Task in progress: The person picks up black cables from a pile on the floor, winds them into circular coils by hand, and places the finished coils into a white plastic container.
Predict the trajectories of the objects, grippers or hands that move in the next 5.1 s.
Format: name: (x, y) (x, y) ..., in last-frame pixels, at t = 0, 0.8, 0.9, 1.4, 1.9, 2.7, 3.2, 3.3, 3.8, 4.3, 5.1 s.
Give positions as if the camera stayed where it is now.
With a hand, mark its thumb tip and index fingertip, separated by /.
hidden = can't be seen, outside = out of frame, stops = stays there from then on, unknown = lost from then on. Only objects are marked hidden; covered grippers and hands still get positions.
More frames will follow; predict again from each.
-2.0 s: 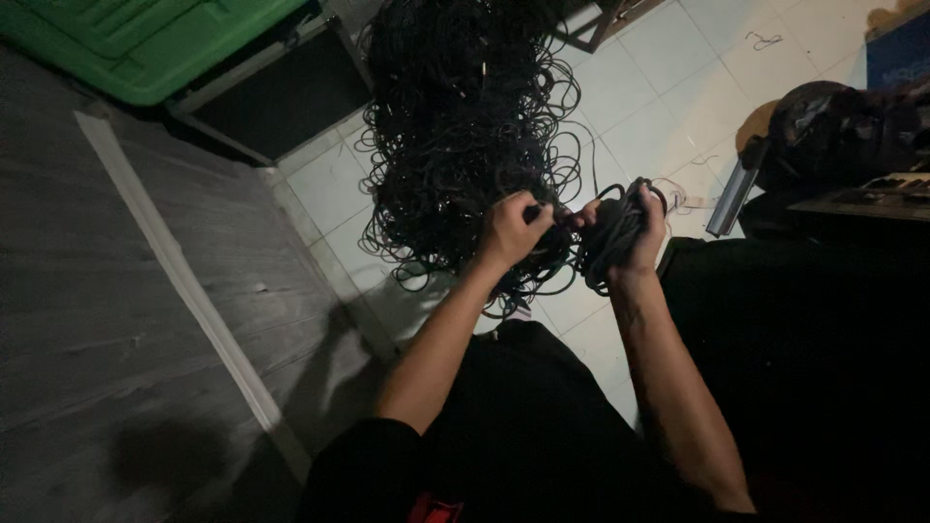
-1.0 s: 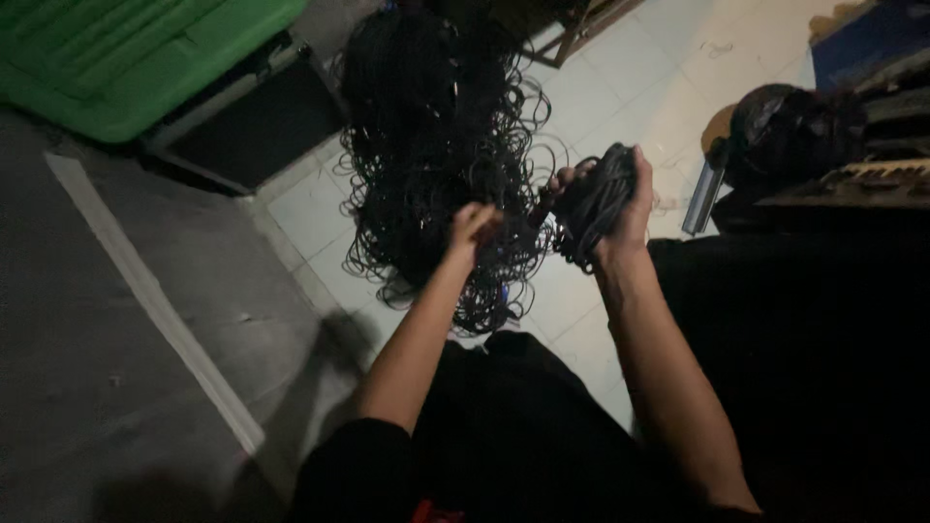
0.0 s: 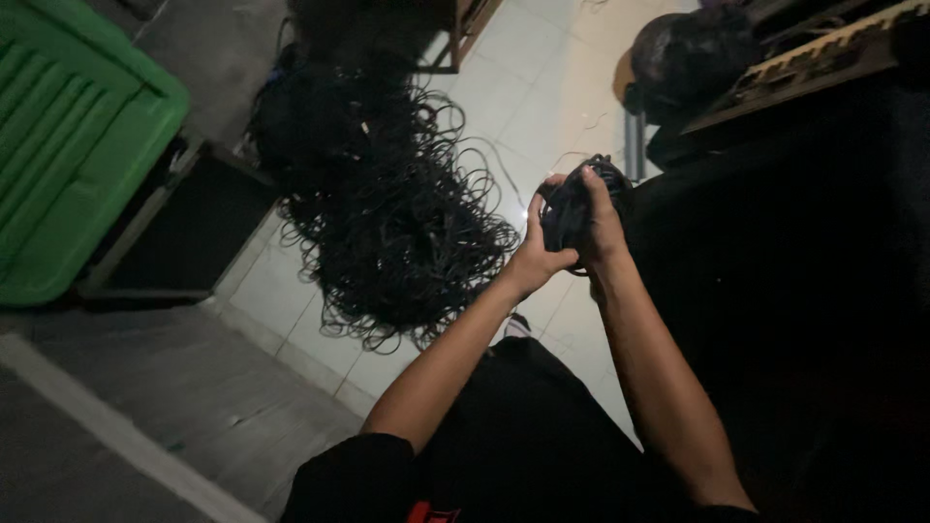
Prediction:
black cable coil: (578, 211) (656, 151) (657, 137) (659, 19) outside outside outside outside outside outside outside
left hand: (577, 255)/(542, 185) (613, 183)/(612, 153) (617, 167)/(615, 144) (593, 40)/(611, 54) outside outside outside outside outside outside outside
right hand: (589, 169)/(554, 183) (641, 128)/(615, 150) (633, 124)/(611, 142) (619, 31)/(638, 36) outside outside outside outside outside outside outside

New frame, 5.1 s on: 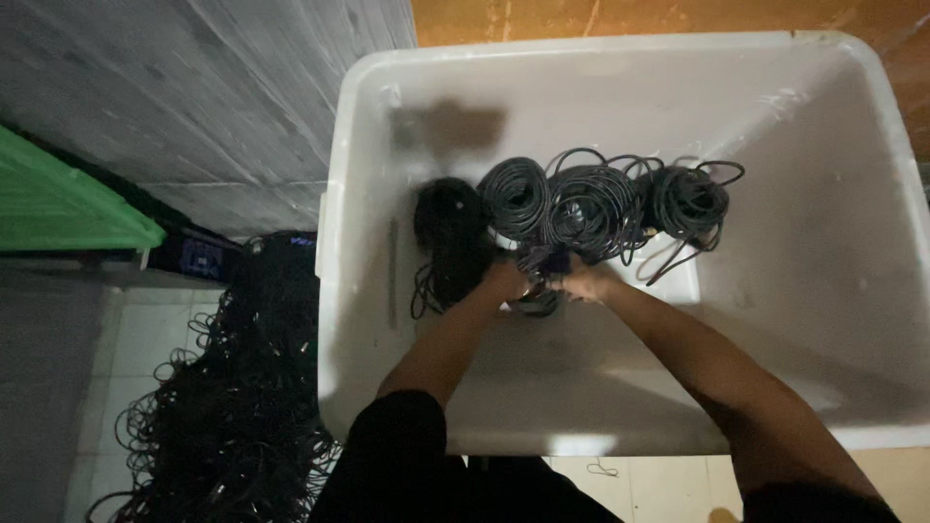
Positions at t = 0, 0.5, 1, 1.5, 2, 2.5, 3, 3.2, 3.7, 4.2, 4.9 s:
black cable coil: (539, 280) (526, 295) hidden hidden hidden hidden hidden hidden hidden hidden hidden
left hand: (534, 278)/(522, 267) (523, 242)/(514, 236) (272, 246)/(264, 220) outside outside outside outside outside outside outside outside
right hand: (548, 286)/(572, 256) (507, 254)/(500, 240) (283, 248)/(271, 241) outside outside outside outside outside outside outside outside

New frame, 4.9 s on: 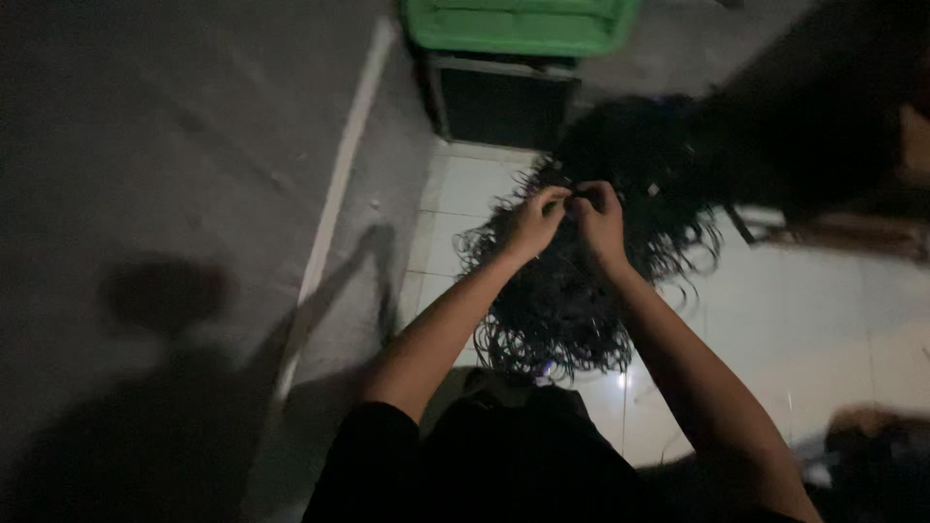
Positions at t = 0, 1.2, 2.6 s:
left hand: (564, 200)/(569, 187) (549, 318)/(548, 321) (544, 364)/(545, 358)
right hand: (580, 204)/(580, 191) (579, 332)/(581, 329) (551, 370)/(558, 359)

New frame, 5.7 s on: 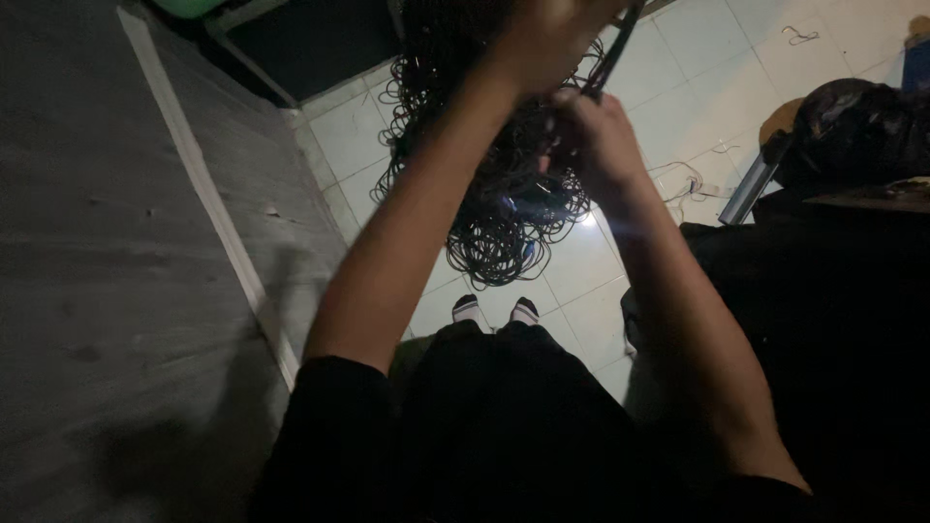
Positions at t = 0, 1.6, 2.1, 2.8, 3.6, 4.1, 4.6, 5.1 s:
black cable: (589, 94) (566, 231) (636, 189) (627, 158) (575, 221) (634, 152) (614, 176) (562, 247)
right hand: (563, 93)/(551, 115) (535, 215)/(534, 231) (631, 162)/(598, 167) (602, 109)/(591, 146) (633, 168)/(536, 236) (611, 118)/(592, 120) (576, 135)/(584, 163) (588, 187)/(540, 269)

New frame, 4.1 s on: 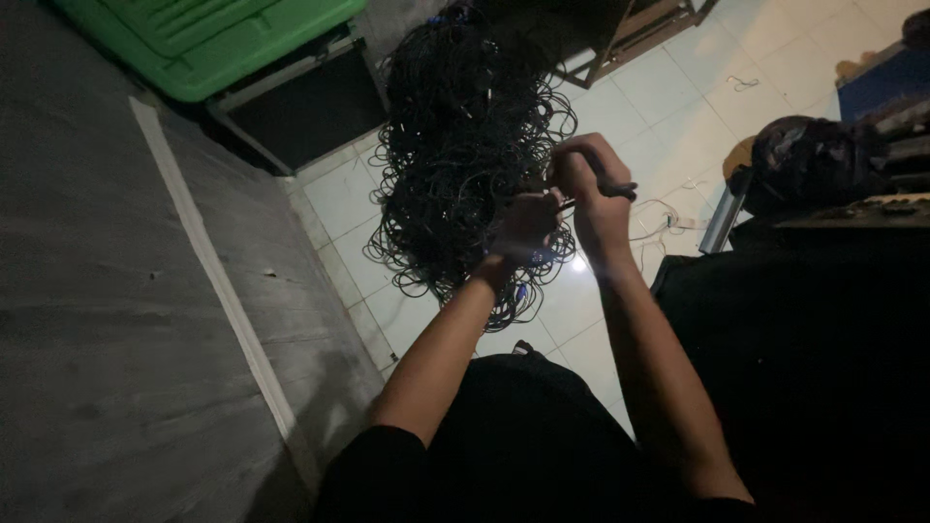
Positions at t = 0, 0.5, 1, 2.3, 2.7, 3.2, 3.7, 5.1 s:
black cable: (603, 186) (588, 209) (547, 276) (616, 195) (547, 250) (550, 275) (575, 211) (544, 276)
left hand: (553, 226)/(554, 211) (549, 188)/(536, 216) (535, 178)/(534, 215) (510, 197)/(500, 230) (513, 183)/(503, 214) (520, 188)/(512, 218) (550, 227)/(549, 227) (532, 184)/(527, 211)
right hand: (573, 155)/(558, 158) (549, 175)/(560, 200) (564, 218)/(529, 298) (577, 163)/(582, 176) (540, 211)/(529, 255) (582, 220)/(511, 295) (629, 170)/(544, 183) (562, 213)/(503, 269)

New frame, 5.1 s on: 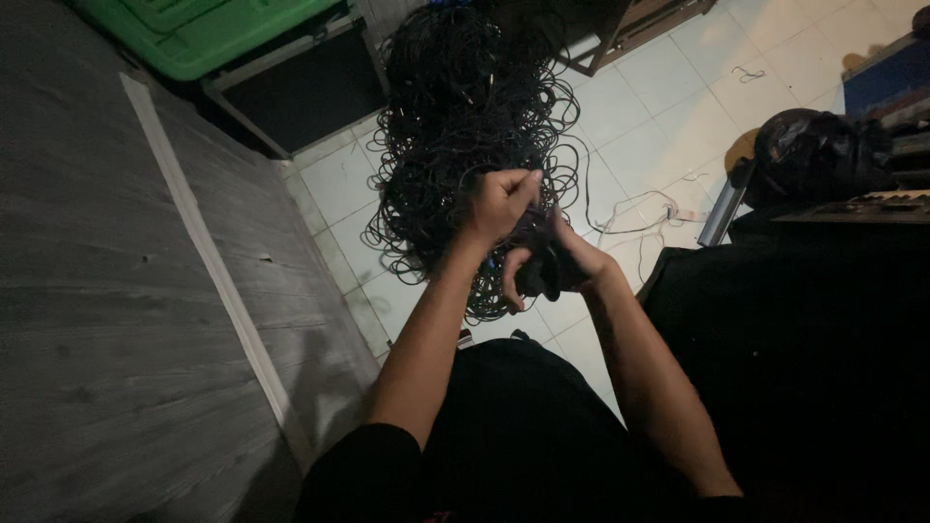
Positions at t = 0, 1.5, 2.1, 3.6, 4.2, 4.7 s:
black cable: (546, 267) (601, 214) (546, 282) (673, 189) (682, 174) (600, 223)
left hand: (538, 172)/(531, 200) (555, 200)/(536, 214) (544, 183)/(524, 206) (556, 215)/(557, 219) (529, 221)/(494, 232) (519, 187)/(488, 204)
right hand: (568, 203)/(504, 258) (563, 183)/(566, 191) (559, 234)/(519, 300) (757, 165)/(671, 160) (665, 140)/(654, 135) (564, 198)/(570, 234)

